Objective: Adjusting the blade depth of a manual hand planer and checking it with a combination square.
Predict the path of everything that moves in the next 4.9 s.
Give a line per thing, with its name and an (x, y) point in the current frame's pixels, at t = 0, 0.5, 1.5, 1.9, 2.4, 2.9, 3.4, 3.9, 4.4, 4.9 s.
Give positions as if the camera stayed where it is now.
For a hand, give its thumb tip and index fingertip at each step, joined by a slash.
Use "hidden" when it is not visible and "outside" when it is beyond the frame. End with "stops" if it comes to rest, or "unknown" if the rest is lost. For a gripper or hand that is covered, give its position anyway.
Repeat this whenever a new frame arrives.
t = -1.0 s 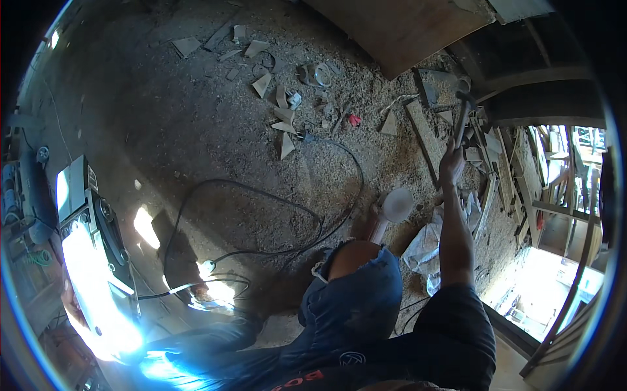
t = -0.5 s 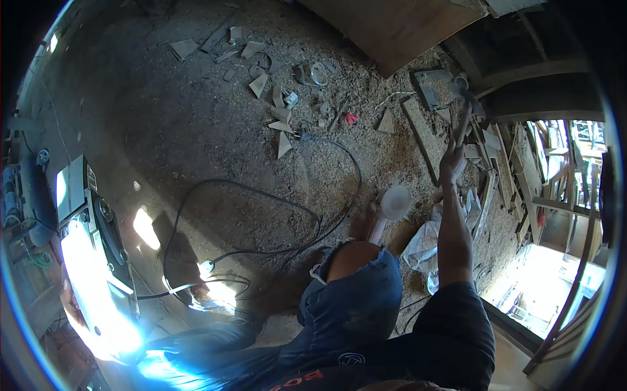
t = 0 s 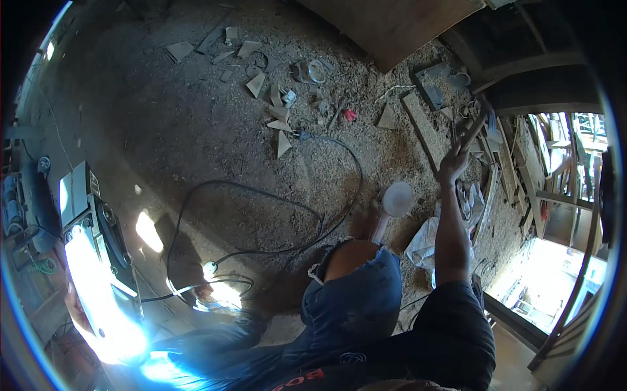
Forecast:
claw hammer with wooden handle: (473, 130) (465, 142) (455, 137) (418, 121) (457, 134) (481, 135) (483, 138) (464, 138) (435, 128) (440, 128)
corded belt sander: (102, 264) (103, 258) (105, 255) (107, 252) (96, 249) (87, 250) (96, 243) (94, 246) (98, 239) (100, 241)
left hand: (96, 321)/(73, 288) (87, 289)/(78, 268) (96, 292)/(82, 268) (93, 292)/(83, 270) (87, 294)/(68, 262) (91, 305)/(110, 297) (80, 296)/(71, 253) (98, 289)/(77, 269) (96, 295)/(71, 267) (105, 306)/(70, 263)
right hand: (453, 140)/(450, 146) (448, 146)/(448, 156) (438, 129)/(438, 143) (421, 134)/(424, 146) (455, 151)/(463, 151) (468, 141)/(470, 144) (465, 150)/(462, 155) (456, 140)/(448, 149) (431, 137)/(432, 152) (439, 138)/(445, 144)

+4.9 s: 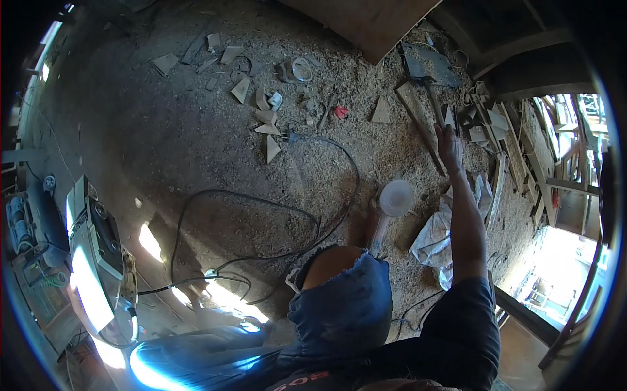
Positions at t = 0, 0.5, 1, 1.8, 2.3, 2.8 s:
claw hammer with wooden handle: (438, 115) (437, 103) (461, 118) (442, 85) (431, 91) (438, 123)
corded belt sander: (100, 260) (101, 254) (100, 256) (94, 279) (97, 273) (99, 258)
flat blue-grey plate: (430, 65) (446, 65) (436, 63) (436, 63) (432, 84) (433, 82)
left hand: (109, 320)/(75, 282) (111, 322)/(74, 280) (107, 319)/(73, 280) (107, 332)/(72, 299) (113, 322)/(78, 291) (116, 307)/(85, 274)
right hand: (438, 127)/(445, 132) (437, 124)/(443, 131) (456, 107)/(456, 115) (432, 81)/(431, 89) (424, 90)/(425, 101) (437, 144)/(442, 151)

